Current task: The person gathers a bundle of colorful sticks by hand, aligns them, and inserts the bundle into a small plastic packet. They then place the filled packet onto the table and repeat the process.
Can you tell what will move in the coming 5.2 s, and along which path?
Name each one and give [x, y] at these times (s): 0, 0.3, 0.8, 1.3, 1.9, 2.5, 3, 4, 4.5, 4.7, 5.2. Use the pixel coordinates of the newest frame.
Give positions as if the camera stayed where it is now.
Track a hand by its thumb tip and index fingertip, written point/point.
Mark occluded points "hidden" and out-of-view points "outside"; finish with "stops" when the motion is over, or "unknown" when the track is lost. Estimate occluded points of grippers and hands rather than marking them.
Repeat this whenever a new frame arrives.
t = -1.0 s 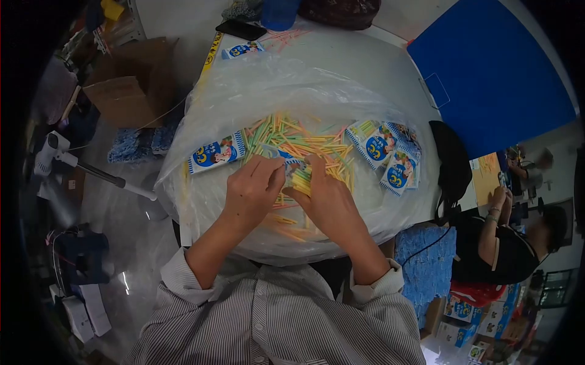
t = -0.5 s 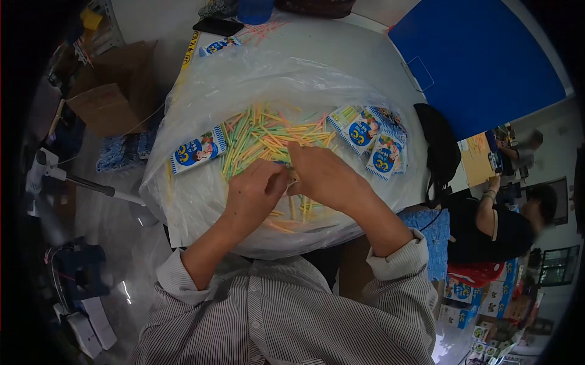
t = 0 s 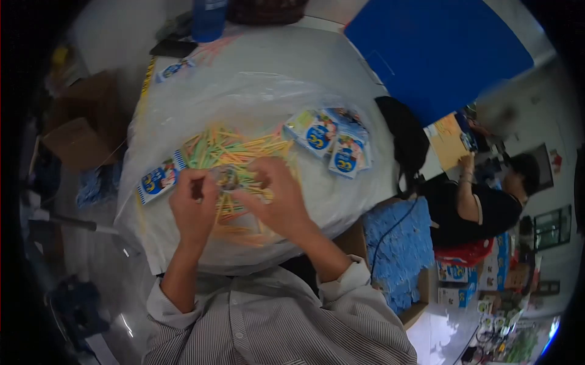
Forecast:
blue and white plastic packet: [224, 177] [224, 175] [243, 190] [246, 194] [303, 98] [233, 191] [220, 192] [304, 104] stops
left hand: [209, 177]/[207, 178] [212, 176]/[214, 170] [269, 209]/[265, 181] [255, 206]/[259, 191] [230, 184]/[230, 179] [245, 200]/[243, 186] [233, 196]/[235, 193] [219, 177]/[220, 174] [199, 134]/[198, 123] [221, 151]/[220, 136] [234, 187]/[236, 166]
right hand: [247, 186]/[251, 176] [269, 190]/[272, 179] [286, 193]/[286, 181] [283, 187]/[280, 175] [322, 100]/[318, 94] [271, 189]/[267, 181] [256, 194]/[257, 186] [311, 119]/[311, 108] [253, 179]/[250, 165] [254, 185]/[251, 171] [273, 174]/[273, 167]

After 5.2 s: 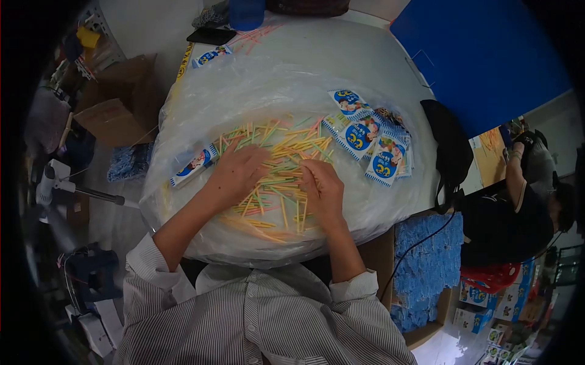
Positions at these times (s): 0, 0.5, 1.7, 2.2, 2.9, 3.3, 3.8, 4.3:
bundle of colorful sticks: hidden hidden [307, 150] [277, 182] [277, 155] [264, 148] [257, 143] [272, 198]
left hand: [262, 181]/[267, 159] [259, 154]/[262, 143] [279, 159]/[288, 157] [289, 168]/[290, 171] [281, 149]/[286, 149] [263, 126]/[276, 125] [271, 145]/[277, 141] [278, 187]/[287, 181]
right hand: [305, 172]/[305, 164] [308, 178]/[312, 172] [318, 174]/[340, 139] [302, 144]/[299, 140] [296, 146]/[293, 127] [297, 153]/[293, 134] [281, 150]/[268, 138] [261, 171]/[261, 168]

